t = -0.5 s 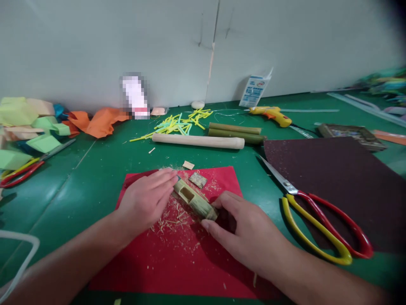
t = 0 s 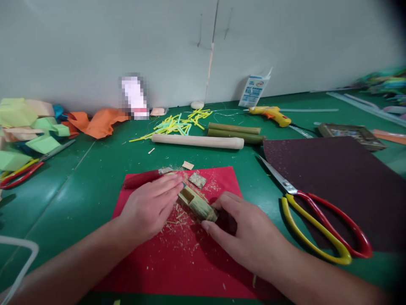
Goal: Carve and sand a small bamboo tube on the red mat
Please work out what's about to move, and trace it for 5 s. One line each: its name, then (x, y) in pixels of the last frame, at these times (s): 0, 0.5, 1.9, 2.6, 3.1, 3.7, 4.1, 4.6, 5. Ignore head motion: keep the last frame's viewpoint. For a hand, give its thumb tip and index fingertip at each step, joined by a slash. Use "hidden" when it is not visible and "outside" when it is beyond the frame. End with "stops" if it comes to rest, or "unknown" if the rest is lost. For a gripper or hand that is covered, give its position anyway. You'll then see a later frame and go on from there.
dark blue-gray sandpaper strip: hidden hidden hidden (174, 173) (180, 175) (181, 179) (181, 182) (166, 189) (174, 176)

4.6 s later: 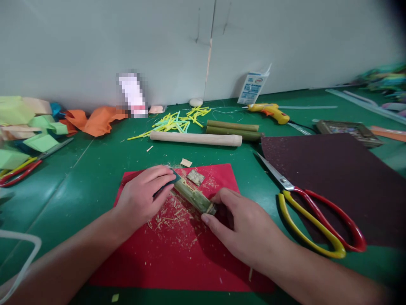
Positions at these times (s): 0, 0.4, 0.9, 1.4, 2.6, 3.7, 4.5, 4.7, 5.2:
short green bamboo tube with a carved slot: (192, 194) (191, 192) (192, 194) (195, 196) (197, 199) (190, 195) (190, 196) (199, 201) (193, 197)
dark blue-gray sandpaper strip: (165, 187) (173, 173) (177, 179) (193, 197) (193, 197) (174, 176) (181, 181) (197, 203) (189, 189)
left hand: (170, 186)/(177, 177) (172, 186)/(179, 178) (176, 190)/(183, 183) (180, 199)/(189, 191) (179, 196)/(189, 190) (174, 190)/(183, 183) (179, 194)/(187, 187) (178, 199)/(190, 193) (179, 198)/(190, 193)

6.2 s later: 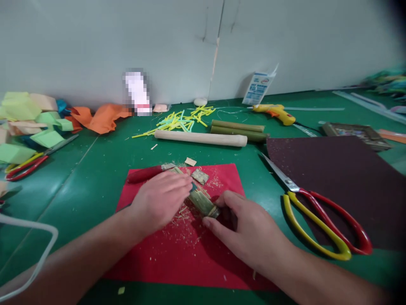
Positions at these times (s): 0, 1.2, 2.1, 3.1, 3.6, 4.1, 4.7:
short green bamboo tube with a carved slot: (197, 195) (194, 185) (201, 194) (196, 192) (190, 183) (195, 191) (198, 193)
dark blue-gray sandpaper strip: (193, 187) (203, 205) (200, 200) (188, 176) (205, 203) (182, 175) (193, 188)
left hand: (182, 186)/(190, 181) (184, 197)/(197, 192) (185, 198)/(198, 193) (186, 196)/(196, 187) (185, 199)/(198, 192) (179, 187)/(188, 180) (182, 197)/(194, 190)

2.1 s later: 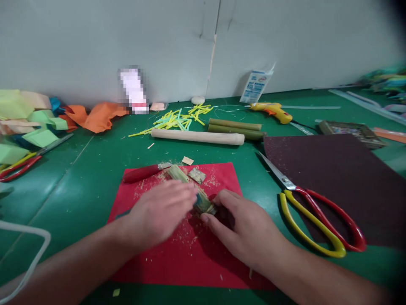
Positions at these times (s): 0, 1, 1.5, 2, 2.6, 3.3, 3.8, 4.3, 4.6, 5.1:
short green bamboo tube with a carved slot: (198, 194) (193, 192) (188, 182) (192, 191) (195, 193) (197, 193) (190, 183) (195, 190) (195, 190) (190, 183)
dark blue-gray sandpaper strip: (197, 200) (185, 176) (202, 202) (179, 175) (190, 188) (194, 192) (205, 205) (183, 174) (185, 176) (202, 206)
left hand: (182, 198)/(195, 192) (182, 195)/(193, 187) (182, 198)/(195, 192) (176, 187)/(186, 180) (179, 196)/(191, 190) (183, 199)/(195, 192) (184, 204)/(198, 197) (182, 193)/(191, 185) (184, 194)/(193, 187) (185, 204)/(196, 198)

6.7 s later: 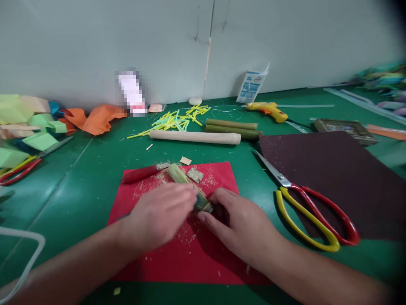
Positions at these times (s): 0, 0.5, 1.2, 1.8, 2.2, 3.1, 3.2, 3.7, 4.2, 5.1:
short green bamboo tube with a carved slot: (187, 181) (192, 191) (189, 185) (189, 186) (192, 191) (189, 185) (192, 189) (188, 185) (193, 191) (193, 190)
dark blue-gray sandpaper strip: (198, 202) (182, 179) (198, 206) (201, 207) (187, 183) (201, 206) (179, 173) (198, 208) (188, 182) (184, 177)
left hand: (184, 204)/(196, 196) (175, 189)/(186, 181) (180, 199)/(192, 193) (181, 200)/(194, 194) (181, 193)/(191, 186) (182, 202)/(197, 197) (178, 190)/(187, 183) (180, 203)/(194, 196) (181, 197)/(192, 189) (179, 190)/(190, 183)

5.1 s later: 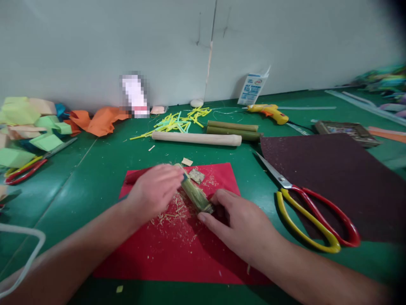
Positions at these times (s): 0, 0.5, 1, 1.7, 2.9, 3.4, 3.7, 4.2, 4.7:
dark blue-gray sandpaper strip: (185, 178) (178, 173) (194, 196) (142, 167) (191, 196) (122, 194) (126, 200) stops
left hand: (180, 191)/(191, 184) (175, 180)/(182, 173) (181, 198)/(193, 191) (160, 162)/(162, 159) (185, 198)/(193, 193) (182, 189)/(189, 184) (185, 197)/(194, 193) (182, 191)/(191, 188) (185, 195)/(193, 190)

